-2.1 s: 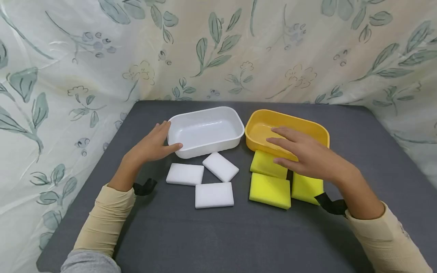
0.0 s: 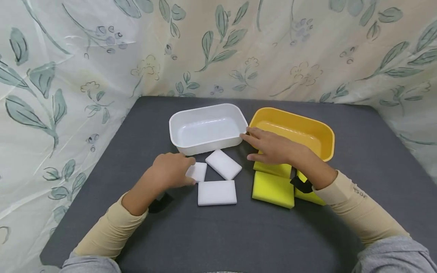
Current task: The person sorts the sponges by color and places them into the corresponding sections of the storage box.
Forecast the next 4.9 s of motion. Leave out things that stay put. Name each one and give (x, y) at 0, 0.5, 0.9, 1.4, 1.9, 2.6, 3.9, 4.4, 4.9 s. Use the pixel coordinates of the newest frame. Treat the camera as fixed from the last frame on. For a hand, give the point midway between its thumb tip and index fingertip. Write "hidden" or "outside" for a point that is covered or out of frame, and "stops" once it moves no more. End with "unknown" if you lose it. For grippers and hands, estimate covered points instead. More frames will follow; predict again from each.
white rectangular sponge: (193, 171) (192, 172) (189, 174) (184, 152) (184, 141) (185, 142) (190, 135) (188, 131) (188, 131)
left hand: (193, 175) (189, 171) (184, 176) (185, 153) (187, 147) (184, 149) (189, 139) (194, 139) (193, 139)

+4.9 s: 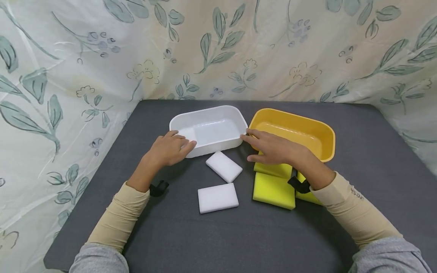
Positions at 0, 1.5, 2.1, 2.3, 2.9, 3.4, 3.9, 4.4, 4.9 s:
white rectangular sponge: (188, 136) (188, 136) (188, 136) (188, 136) (188, 136) (188, 136) (188, 136) (188, 136) (187, 126)
white rectangular sponge: (218, 197) (219, 214) (218, 199) (214, 177) (204, 158) (205, 147) (205, 144) (206, 140) (206, 140)
left hand: (193, 143) (222, 217) (222, 204) (219, 183) (208, 161) (209, 155) (208, 146) (207, 141) (206, 140)

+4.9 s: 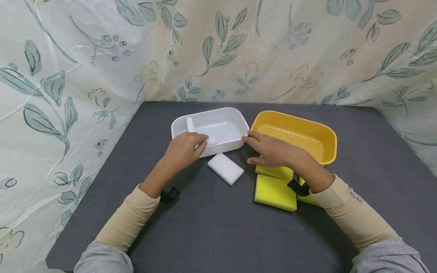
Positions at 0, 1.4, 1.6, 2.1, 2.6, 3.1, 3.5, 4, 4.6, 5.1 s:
white rectangular sponge: (190, 126) (184, 131) (196, 143) (185, 139) stops
white rectangular sponge: (226, 169) (226, 169) (226, 169) (226, 169) (226, 169) (226, 169) (231, 172) (233, 176) (233, 177) (233, 161)
left hand: (208, 141) (207, 139) (200, 138) (214, 146) (210, 148) (212, 149) (233, 173) (239, 179) (237, 183) (238, 172)

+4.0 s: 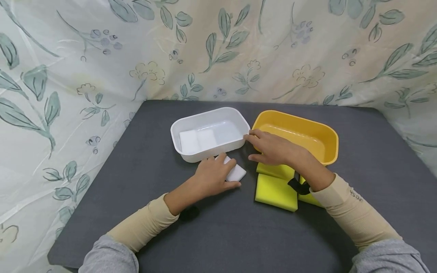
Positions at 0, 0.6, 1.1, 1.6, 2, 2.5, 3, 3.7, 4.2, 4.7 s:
white rectangular sponge: (232, 171) (232, 172) (234, 158) (233, 152) (233, 149) (232, 142) (231, 131) (231, 132) (231, 132) (225, 119)
left hand: (239, 175) (236, 179) (238, 168) (237, 161) (237, 158) (237, 152) (236, 142) (233, 136) (230, 136) (235, 140)

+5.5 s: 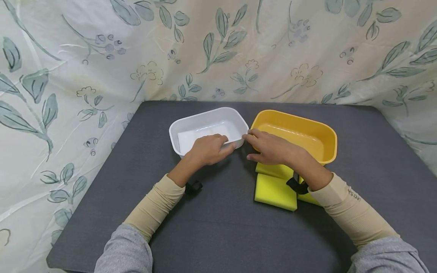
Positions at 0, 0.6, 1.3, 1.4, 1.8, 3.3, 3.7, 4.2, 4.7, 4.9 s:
yellow scouring sponge: (276, 192) (276, 192) (272, 189) (273, 189) (271, 189) (266, 211) (273, 180) (273, 152) (270, 145) (268, 144)
left hand: (232, 144) (246, 139) (253, 138) stops
right hand: (248, 148) (261, 139) (270, 194) (271, 196) (270, 198) (266, 212) (271, 182) (271, 151) (268, 144) (266, 143)

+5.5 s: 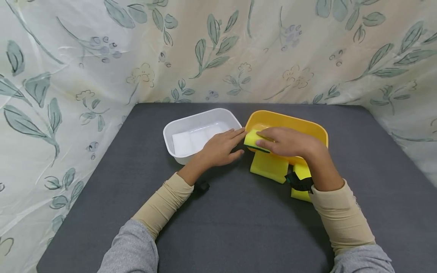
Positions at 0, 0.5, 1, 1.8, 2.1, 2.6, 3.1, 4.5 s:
right hand: (257, 143) (262, 141) (264, 142) (262, 137) (262, 135) (262, 139) (260, 138) (270, 174)

